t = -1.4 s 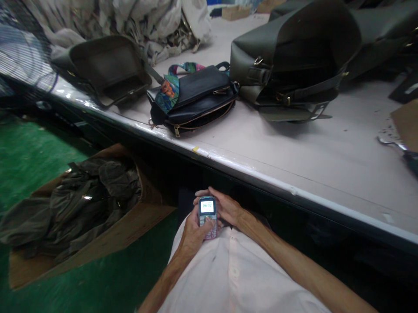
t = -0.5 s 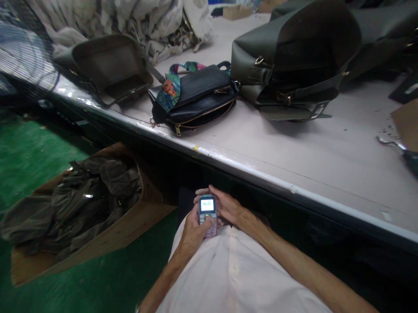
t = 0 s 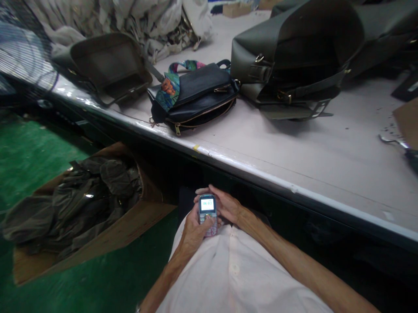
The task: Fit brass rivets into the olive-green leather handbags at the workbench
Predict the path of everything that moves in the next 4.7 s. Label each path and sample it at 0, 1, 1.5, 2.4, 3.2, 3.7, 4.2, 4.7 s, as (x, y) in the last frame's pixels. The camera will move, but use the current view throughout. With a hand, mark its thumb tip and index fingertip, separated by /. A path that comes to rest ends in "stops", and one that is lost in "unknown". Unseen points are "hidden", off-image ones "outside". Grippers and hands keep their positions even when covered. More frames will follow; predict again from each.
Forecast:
small keypad mobile phone: (208, 215) (209, 215) (209, 215) (209, 218) (207, 227) (210, 221) (215, 212) (211, 210)
left hand: (215, 215)/(208, 202) (216, 215)/(209, 203) (216, 215)/(210, 204) (217, 218)/(210, 204) (216, 231)/(208, 212) (217, 225)/(212, 208) (222, 212)/(217, 200) (218, 210)/(215, 199)
right hand: (208, 186)/(198, 193) (209, 185)/(197, 192) (209, 184)/(198, 193) (210, 185)/(197, 193) (207, 193)/(194, 201) (211, 190)/(199, 199) (217, 183)/(203, 192) (214, 183)/(200, 192)

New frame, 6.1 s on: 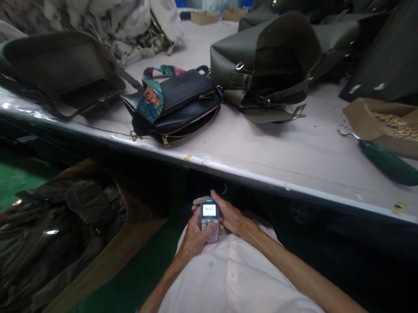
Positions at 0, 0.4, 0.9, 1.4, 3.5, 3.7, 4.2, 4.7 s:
small keypad mobile phone: (210, 221) (216, 222) (217, 221) (216, 221) (225, 212) (252, 178) (211, 73) (151, 79)
black zip bag with colorful strap: (178, 106) (178, 106) (178, 106) (178, 106) (182, 102) (181, 103) (167, 121) (145, 122)
left hand: (218, 221)/(211, 207) (223, 222)/(215, 208) (225, 221)/(215, 208) (225, 221)/(217, 210) (188, 124)/(192, 108) (185, 101)/(187, 106) (165, 76)/(177, 84) (124, 34)/(144, 77)
right hand: (211, 192)/(195, 201) (215, 191)/(200, 203) (217, 191)/(201, 203) (216, 191)/(201, 202) (229, 193)/(205, 199) (256, 127)/(223, 163) (195, 94)/(199, 91) (160, 92)/(149, 89)

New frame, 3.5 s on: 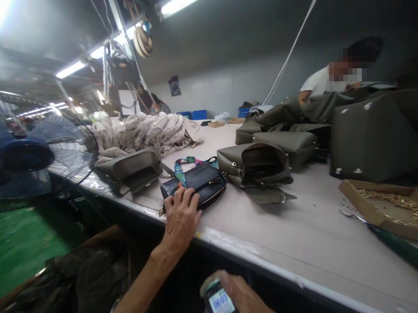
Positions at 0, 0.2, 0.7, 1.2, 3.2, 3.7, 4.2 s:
small keypad mobile phone: (223, 307) (241, 265) (205, 197) (178, 191) hidden hidden hidden
black zip bag with colorful strap: (195, 186) (194, 185) (183, 203) (169, 205) (172, 208) (173, 206) (176, 202)
left hand: (197, 207)/(200, 196) (196, 190)/(198, 192) (185, 190)/(191, 190) (171, 178)/(175, 188) (158, 215)/(144, 200) (158, 213)/(143, 200) (156, 211)/(146, 200)
right hand: (224, 281)/(206, 288) (239, 218)/(219, 246) (196, 210)/(200, 203) (181, 199)/(176, 194) unknown

